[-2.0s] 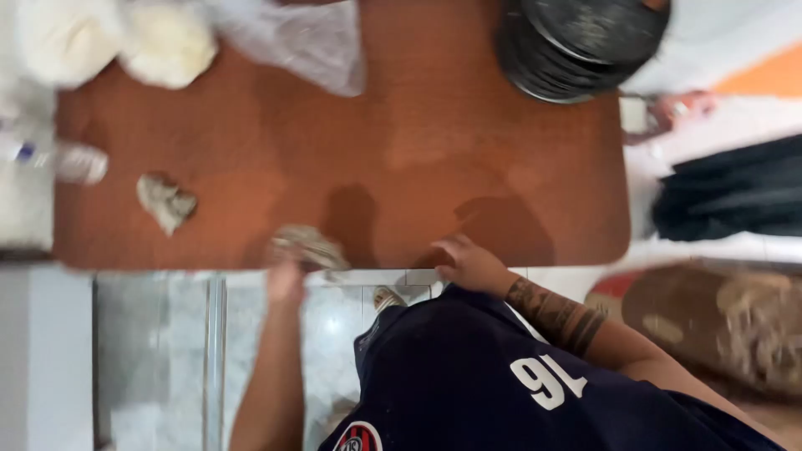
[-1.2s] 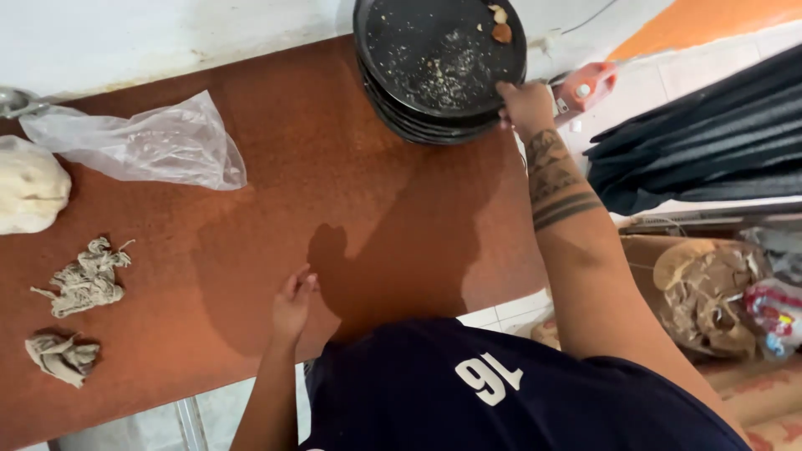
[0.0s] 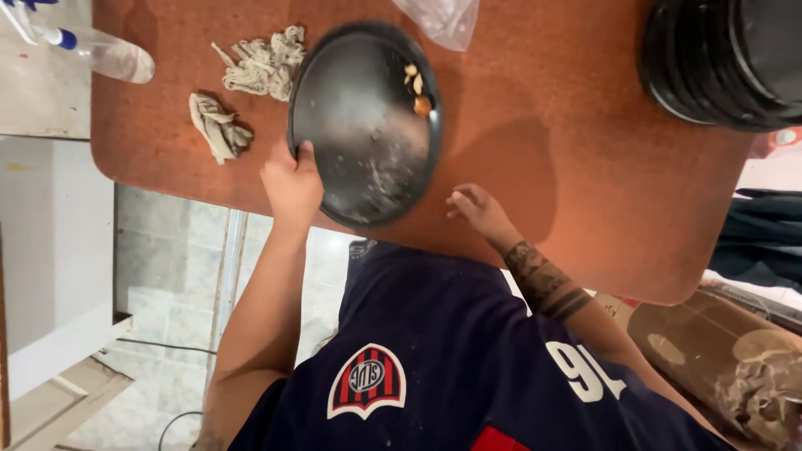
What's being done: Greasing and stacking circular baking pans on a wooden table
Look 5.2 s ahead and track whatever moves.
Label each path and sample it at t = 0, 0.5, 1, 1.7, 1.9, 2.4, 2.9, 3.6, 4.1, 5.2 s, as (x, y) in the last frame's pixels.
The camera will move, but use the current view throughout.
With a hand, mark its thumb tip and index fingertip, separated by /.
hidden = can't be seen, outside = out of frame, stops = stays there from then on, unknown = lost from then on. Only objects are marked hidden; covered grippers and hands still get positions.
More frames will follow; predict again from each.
frayed beige rag: (263, 65) (263, 65) (263, 65) (263, 65) (263, 65) (237, 40) (499, 197) (520, 173) (480, 118) (551, 167)
round black baking pan: (365, 125) (356, 132) (328, 104) (501, 165) (511, 164) (511, 163) (545, 141) (506, 159) stops
left hand: (303, 142)/(295, 133) (355, 172)/(365, 157) (266, 148)/(256, 139) (370, 147)/(361, 137) (297, 104)/(285, 91) (205, 13)/(211, 17) (493, 224)/(485, 223) (438, 164)/(424, 157) (434, 167)/(426, 162) (436, 166)/(423, 165)
right hand: (448, 194)/(449, 191) (483, 205)/(479, 203) (501, 182)/(486, 187) (553, 210)/(551, 207) (549, 216)/(545, 229) (567, 216)/(568, 225) (562, 170)/(503, 121) (496, 201)/(540, 149) (473, 133)/(485, 111) (554, 188)/(551, 181)

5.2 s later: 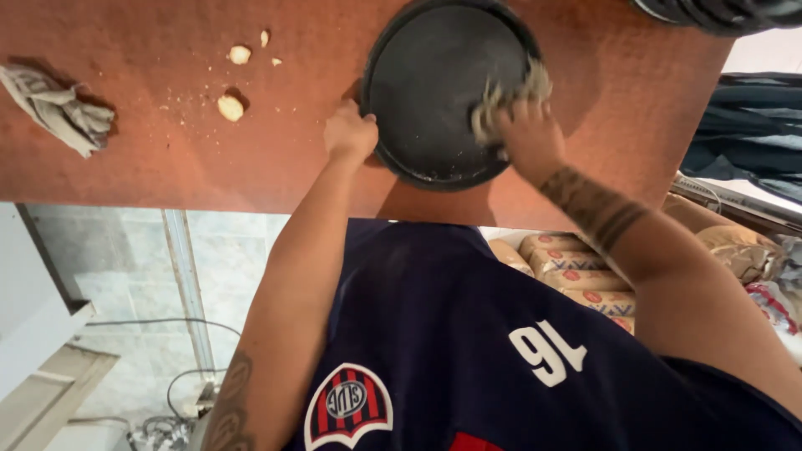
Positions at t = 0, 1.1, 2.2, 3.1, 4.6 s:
frayed beige rag: (505, 103) (441, 117) (507, 96) outside (555, 95)
round black baking pan: (451, 94) (453, 79) (758, 69) (655, 138) (524, 97)
left hand: (370, 114)/(356, 114) (371, 118)/(364, 111) (610, 78)/(655, 30) (446, 159)/(447, 124) (414, 290)/(379, 195)
right hand: (510, 128)/(506, 119) (397, 128)/(398, 126) (520, 107)/(522, 89) outside (552, 56)/(569, 39)

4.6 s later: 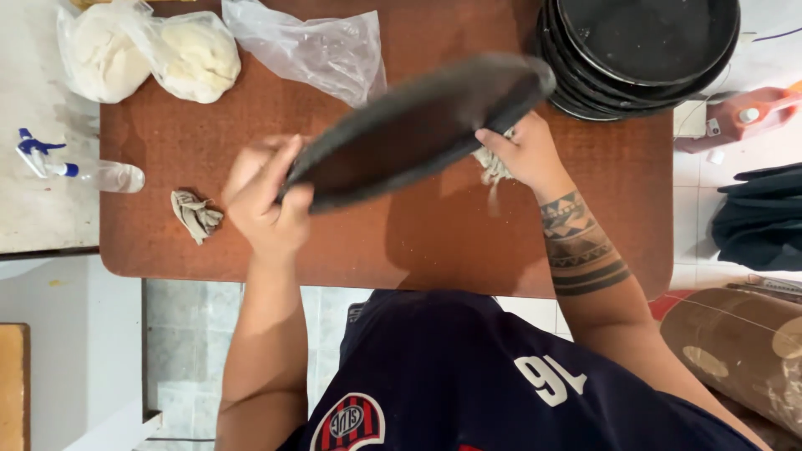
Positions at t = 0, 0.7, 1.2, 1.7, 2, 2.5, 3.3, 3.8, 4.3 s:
frayed beige rag: (494, 163) (485, 151) (420, 66) (386, 79) (397, 66) (413, 45) (354, 154) (441, 131) hidden
round black baking pan: (414, 132) (362, 137) (386, 143) (375, 142) (373, 137) (332, 115) (358, 111) (335, 103) (372, 129)
left hand: (314, 188)/(298, 142) (303, 158)/(325, 147) (341, 188)/(368, 182) (334, 190)/(357, 173) (327, 200)/(356, 197) (275, 179)/(315, 159) (305, 167)/(322, 147) (280, 175)/(306, 131) (315, 199)/(338, 167)
right hand: (482, 138)/(490, 127) (457, 176)/(455, 151) (414, 77)/(418, 40) (369, 134)/(356, 101) (399, 45)/(393, 28) (398, 68)/(396, 45) (330, 199)/(309, 177) (415, 171)/(406, 151) (431, 73)/(430, 56)

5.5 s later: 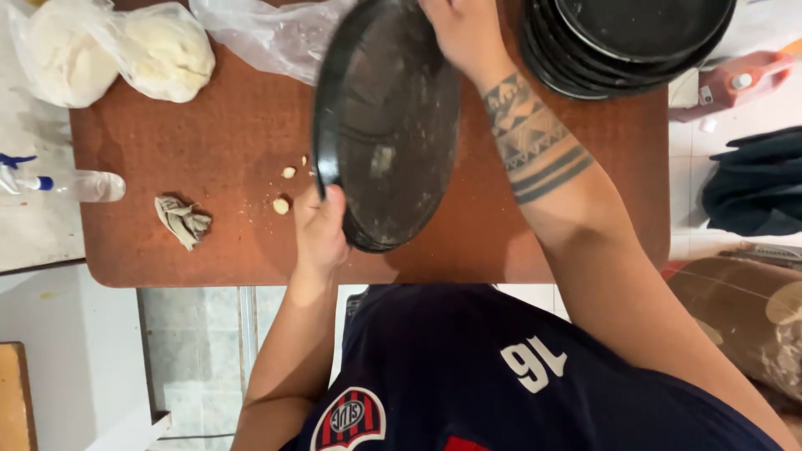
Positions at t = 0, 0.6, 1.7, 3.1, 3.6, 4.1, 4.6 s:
frayed beige rag: hidden (439, 116) (406, 84) (546, 312) (603, 331) (603, 369) (662, 371)
round black baking pan: (388, 119) (371, 98) (423, 135) (519, 205) (622, 239) (627, 234) (627, 234)
round black baking pan: (644, 18) (644, 18) (644, 18) hidden hidden outside outside
left hand: (334, 190)/(347, 198) (326, 202)/(316, 221) (347, 160)/(356, 136) (461, 171)/(462, 180) (512, 135)/(507, 136) outside outside

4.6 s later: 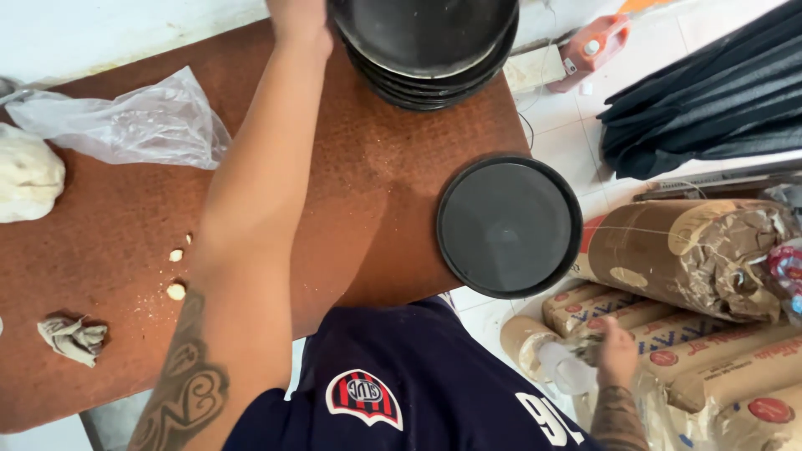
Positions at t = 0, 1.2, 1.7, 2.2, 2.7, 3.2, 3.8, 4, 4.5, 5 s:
frayed beige rag: (589, 338) (172, 172) (164, 154) (177, 282) (200, 150) (182, 224) (322, 248) (341, 242) (311, 195) (334, 260)
round black baking pan: (424, 19) (124, 287) (103, 281) (68, 246) (120, 259) (111, 238) (314, 237) (330, 236) (314, 232) (312, 232)
left hand: (297, 7)/(306, 7) (143, 300)/(164, 289) (163, 320)/(150, 291) (128, 274)/(126, 271) (137, 287)/(147, 270) (124, 278)/(128, 267) (279, 256)/(287, 264) (292, 273)/(284, 272) (274, 224)/(264, 220) (274, 224)/(269, 220)
right hand: (607, 322)/(602, 320) (188, 167)/(162, 153) (181, 157)/(175, 148) (180, 293)/(181, 272) (215, 175)/(199, 157) (190, 227)/(192, 215) (320, 265)/(311, 255) (342, 256)/(332, 246) (305, 210)/(310, 206) (315, 267)/(318, 268)

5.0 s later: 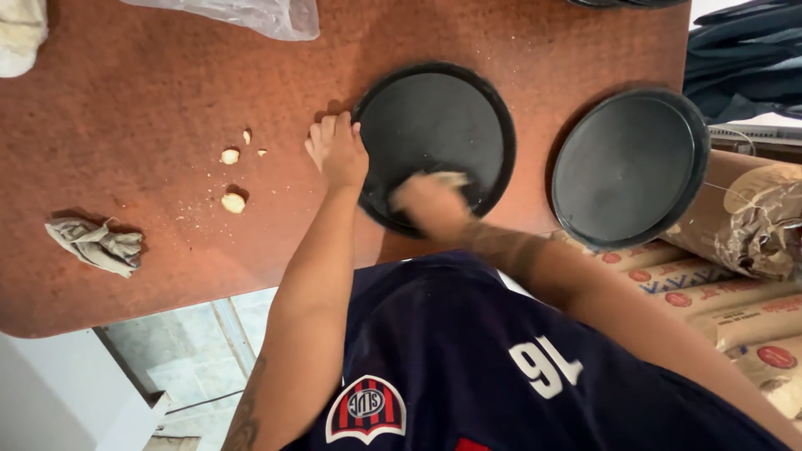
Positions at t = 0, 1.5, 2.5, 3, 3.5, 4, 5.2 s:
frayed beige rag: (439, 183) (469, 95) (401, 83) (367, 150) (378, 174) (384, 187) (492, 95)
round black baking pan: (432, 149) (426, 148) (434, 148) (434, 132) (434, 121) (437, 121) (430, 116)
left hand: (356, 123)/(347, 117) (352, 126)/(348, 112) (352, 127)/(349, 111) (348, 127)/(350, 107) (343, 118)/(346, 96) (352, 115)/(351, 101) (346, 117)/(342, 100)
right hand: (414, 188)/(417, 190) (475, 100)/(478, 79) (409, 96)/(410, 81) (359, 121)/(364, 119) (360, 136)/(363, 136) (382, 181)/(387, 188) (436, 93)/(431, 73)

